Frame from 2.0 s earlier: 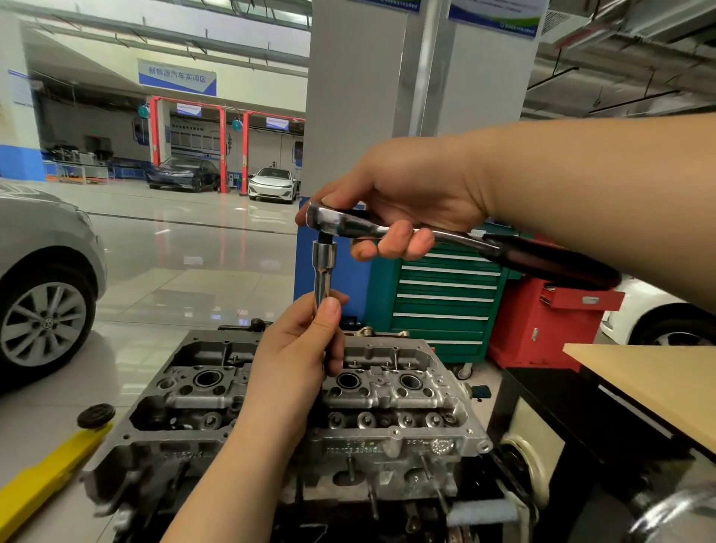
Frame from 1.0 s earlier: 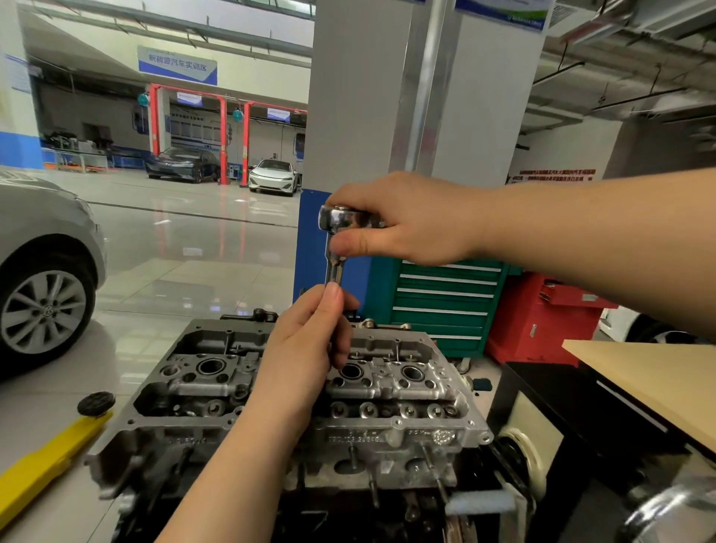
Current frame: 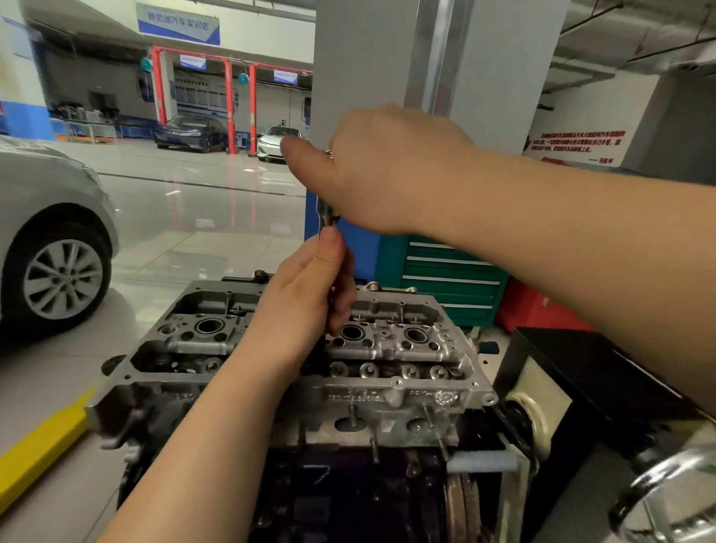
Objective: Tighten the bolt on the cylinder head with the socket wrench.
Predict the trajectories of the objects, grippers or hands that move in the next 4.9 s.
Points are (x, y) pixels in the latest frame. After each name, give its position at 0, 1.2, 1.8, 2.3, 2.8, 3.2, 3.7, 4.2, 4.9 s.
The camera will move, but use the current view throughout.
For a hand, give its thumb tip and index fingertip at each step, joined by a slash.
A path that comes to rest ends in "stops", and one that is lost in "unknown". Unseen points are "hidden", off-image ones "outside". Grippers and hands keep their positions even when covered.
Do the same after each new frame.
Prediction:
ratchet wrench with red and black handle: (330, 154) (359, 91) (427, 214) (553, 335) (523, 306) (531, 322) (522, 329) (495, 350) hidden
chrome extension bar with black socket bit: (329, 269) (319, 215) (267, 233) (293, 307) (393, 350) (381, 341) (359, 280) (199, 248) (197, 242)
left hand: (335, 221)/(346, 277) (322, 183)/(342, 240) (302, 216)/(288, 255) (303, 235)/(330, 268) (400, 291)/(415, 286) (387, 285)/(400, 282) (365, 254)/(384, 240) (189, 211)/(213, 189) (187, 242)/(186, 183)
right hand: (287, 139)/(359, 180) (313, 38)/(370, 103) (380, 104)/(356, 197) (536, 219)/(504, 253) (535, 319)/(531, 306) (530, 328)/(534, 319) (406, 258)/(401, 257) (211, 308)/(191, 289) (209, 299)/(193, 283)

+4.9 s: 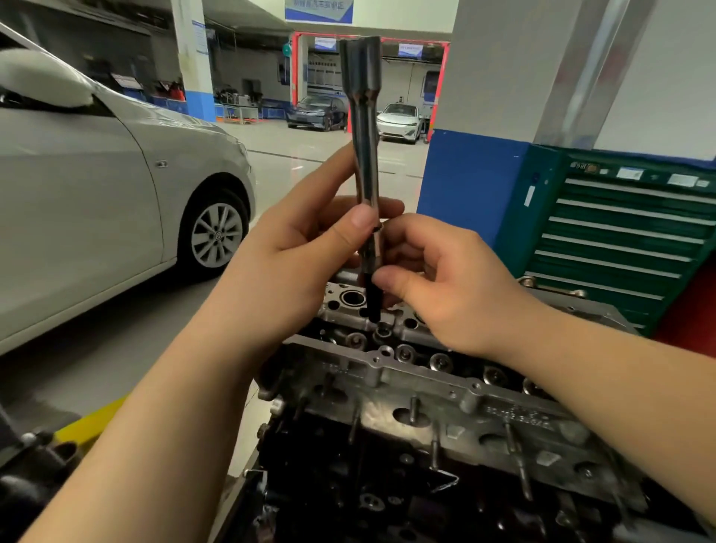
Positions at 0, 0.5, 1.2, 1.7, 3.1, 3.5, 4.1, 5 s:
chrome extension bar with black socket bit: (369, 207) (383, 223) (408, 223) (403, 226) (394, 230) (391, 231) (401, 234) (399, 234)
left hand: (363, 207)/(367, 139) (383, 214)/(389, 159) (410, 225)/(414, 182) (406, 209)/(410, 174) (415, 231)/(396, 201) (391, 217)/(404, 199) (395, 220)/(406, 203) (393, 227)/(406, 208)
right hand: (369, 272)/(360, 252) (380, 289)/(370, 256) (393, 290)/(385, 252) (381, 294)/(371, 271) (378, 315)/(370, 290) (391, 280)/(377, 277) (388, 292)/(378, 274) (379, 298)/(378, 276)

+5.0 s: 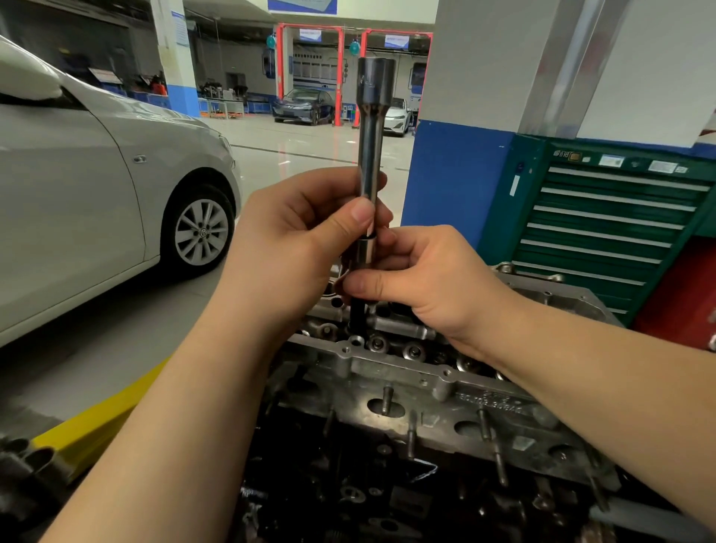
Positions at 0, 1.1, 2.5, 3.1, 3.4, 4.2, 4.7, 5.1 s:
chrome extension bar with black socket bit: (366, 218) (366, 221) (359, 224) (364, 218) (362, 218) (361, 221) (355, 219) (363, 237)
left hand: (358, 211)/(371, 191) (401, 249)/(383, 235) (388, 244)/(372, 234) (375, 246)/(387, 223) (387, 251)/(358, 240) (402, 250)/(364, 257) (378, 255)/(377, 253) (376, 251)/(398, 235)
right hand: (348, 287)/(346, 263) (386, 106)/(358, 89) (347, 119)/(364, 117) (344, 162)/(360, 156) (364, 156)/(337, 143) (322, 39)/(344, 147) (316, 24)/(326, 107) (379, 65)/(381, 104)

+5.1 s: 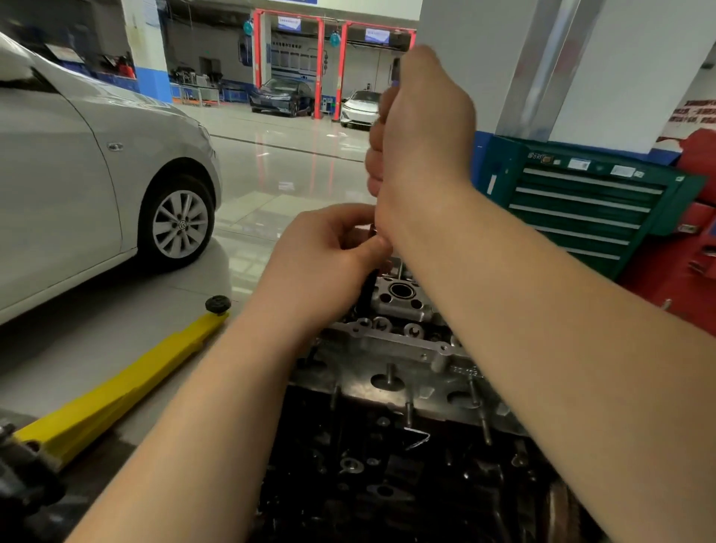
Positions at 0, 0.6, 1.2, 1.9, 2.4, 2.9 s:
chrome extension bar with black socket bit: (374, 231) (379, 197) (367, 208) (381, 236) (385, 205) hidden
left hand: (385, 243)/(404, 229) (409, 225)/(396, 237) (391, 238)/(388, 234) (383, 225)/(400, 220) (406, 214)/(393, 235) (381, 228)/(386, 230)
right hand: (391, 79)/(395, 115) (344, 49)/(347, 134) (344, 80)/(364, 111) unknown

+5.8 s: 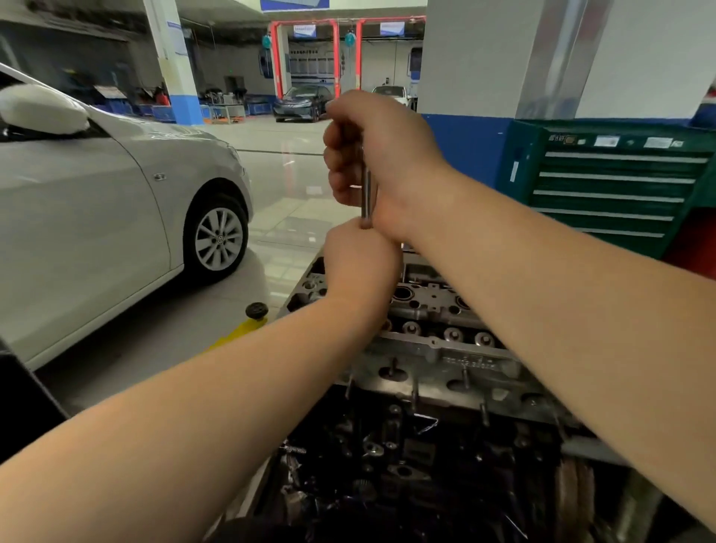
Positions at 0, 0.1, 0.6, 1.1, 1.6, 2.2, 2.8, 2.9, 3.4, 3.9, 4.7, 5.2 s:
ratchet wrench with red and black handle: hidden hidden hidden hidden (688, 311) (654, 271) (510, 127) (498, 114) (493, 101) (497, 112) (463, 106) (352, 110)
chrome extension bar with black socket bit: (366, 218) (372, 214) (365, 219) (359, 225) (380, 240) (374, 238) (368, 234) (369, 234) (371, 233) (365, 234) (365, 236) (358, 242)
left hand: (380, 245)/(389, 244) (401, 242)/(396, 243) (383, 256)/(389, 236) (397, 204)/(390, 218) (411, 148)/(400, 170) (407, 158)/(395, 182) (404, 165)/(385, 182) (404, 165)/(387, 184) (406, 166)/(384, 187) (393, 158)/(382, 188) (401, 169)/(380, 189) (387, 179)/(358, 190)
right hand: (331, 118)/(333, 147) (338, 109)/(331, 142) (348, 118)/(358, 142) (549, 223)/(555, 216) (683, 322)/(711, 312) (577, 170)/(567, 198) (371, 69)/(365, 110) (375, 80)/(372, 119) (363, 74)/(367, 113) (367, 67)/(374, 111) (351, 98)/(345, 140) (324, 103)/(385, 119)

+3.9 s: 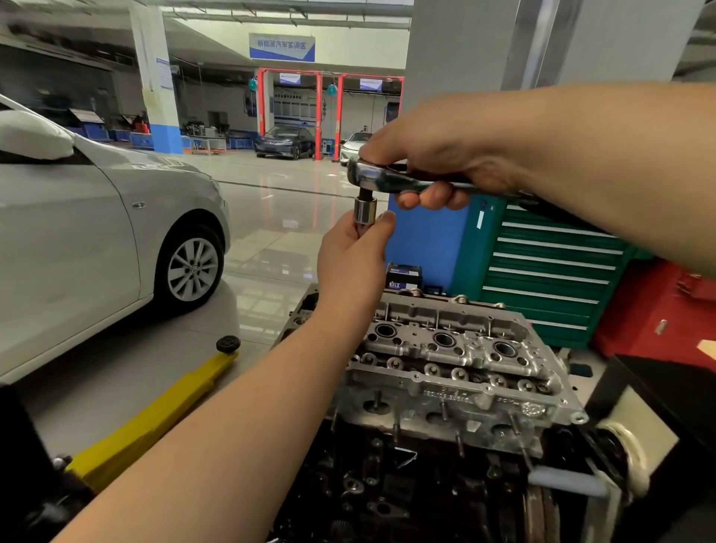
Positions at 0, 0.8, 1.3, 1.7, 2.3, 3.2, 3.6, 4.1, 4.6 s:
ratchet wrench with red and black handle: (470, 187) (444, 181) (354, 177) (361, 180) (368, 187) (366, 185) (527, 199) (366, 182) (496, 183)
chrome extension bar with black socket bit: (359, 278) (360, 280) (353, 285) (357, 279) (362, 281) (361, 281) (367, 227) (361, 283) (354, 291)
left hand: (386, 216)/(376, 240) (391, 225)/(375, 242) (380, 232)/(356, 241) (380, 227)/(372, 236) (387, 235)/(360, 240) (392, 230)/(363, 249) (390, 224)/(382, 217) (389, 228)/(374, 243) (365, 230)/(378, 236)
right hand: (368, 146)/(370, 177) (354, 168)/(347, 199) (333, 171)/(380, 185) (354, 190)/(338, 178) (369, 185)/(335, 165) (376, 186)/(343, 139) (356, 186)/(423, 203) (363, 130)/(362, 189) (342, 193)/(400, 196)

